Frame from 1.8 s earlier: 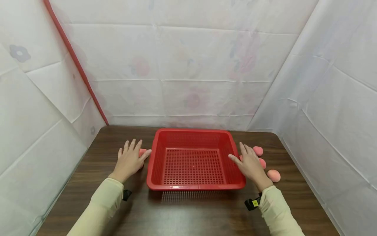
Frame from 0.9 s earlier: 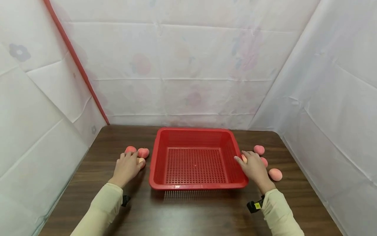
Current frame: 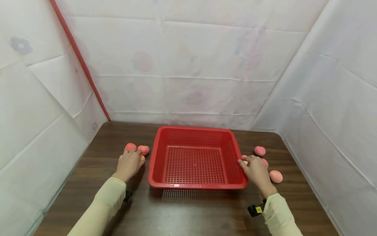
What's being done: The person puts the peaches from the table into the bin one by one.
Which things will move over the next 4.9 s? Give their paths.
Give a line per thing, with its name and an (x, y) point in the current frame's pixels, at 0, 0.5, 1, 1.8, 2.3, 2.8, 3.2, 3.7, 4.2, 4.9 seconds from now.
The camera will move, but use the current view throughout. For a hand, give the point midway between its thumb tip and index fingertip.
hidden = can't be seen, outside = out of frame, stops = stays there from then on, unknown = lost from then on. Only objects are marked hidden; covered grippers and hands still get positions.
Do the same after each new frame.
yellow-pink peach: (141, 160) (141, 160) (141, 161) (142, 155) (144, 149) (149, 141) (154, 135) (161, 132) (171, 130) (175, 135)
left hand: (137, 158) (136, 160) (135, 161) (133, 157) (139, 148) (143, 139) (149, 135) (156, 131) (167, 130) (170, 134)

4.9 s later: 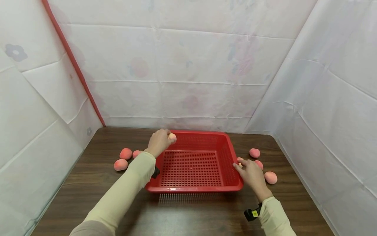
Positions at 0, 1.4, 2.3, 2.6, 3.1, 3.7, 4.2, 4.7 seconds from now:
yellow-pink peach: (171, 139) (173, 149) (172, 150) stops
left hand: (167, 137) (167, 148) (167, 149) (166, 149) (168, 146) (164, 136) (160, 131) (152, 131)

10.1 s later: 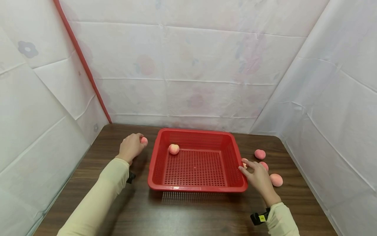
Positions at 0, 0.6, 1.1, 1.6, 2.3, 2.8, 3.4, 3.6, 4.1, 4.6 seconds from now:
pink peach: (143, 142) (144, 137) (146, 133) (149, 129) (159, 125) (167, 127) (175, 129) (178, 131) (181, 135) (183, 139)
left hand: (138, 140) (138, 135) (140, 132) (145, 128) (155, 125) (163, 127) (172, 130) (174, 131) (178, 135) (180, 140)

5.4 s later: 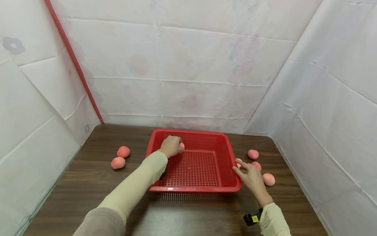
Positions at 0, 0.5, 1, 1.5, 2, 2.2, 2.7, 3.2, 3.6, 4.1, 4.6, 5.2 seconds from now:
left hand: (173, 147) (174, 149) (175, 150) (175, 150) (174, 150) (174, 148) (175, 142) (170, 138) (167, 135) (158, 131) (142, 127) (126, 137)

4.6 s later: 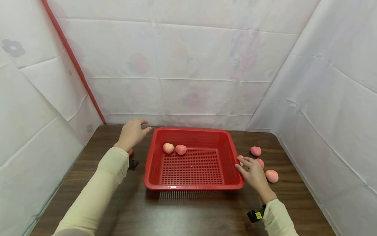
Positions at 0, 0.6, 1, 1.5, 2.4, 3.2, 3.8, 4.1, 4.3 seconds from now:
coral-pink peach: (130, 152) (130, 152) (130, 152) (127, 151) (127, 150) (127, 145) (134, 136) (138, 133) (140, 132)
left hand: (143, 126) (128, 136) (123, 142) (122, 147) (122, 148) (122, 142) (128, 134) (133, 131) (135, 131)

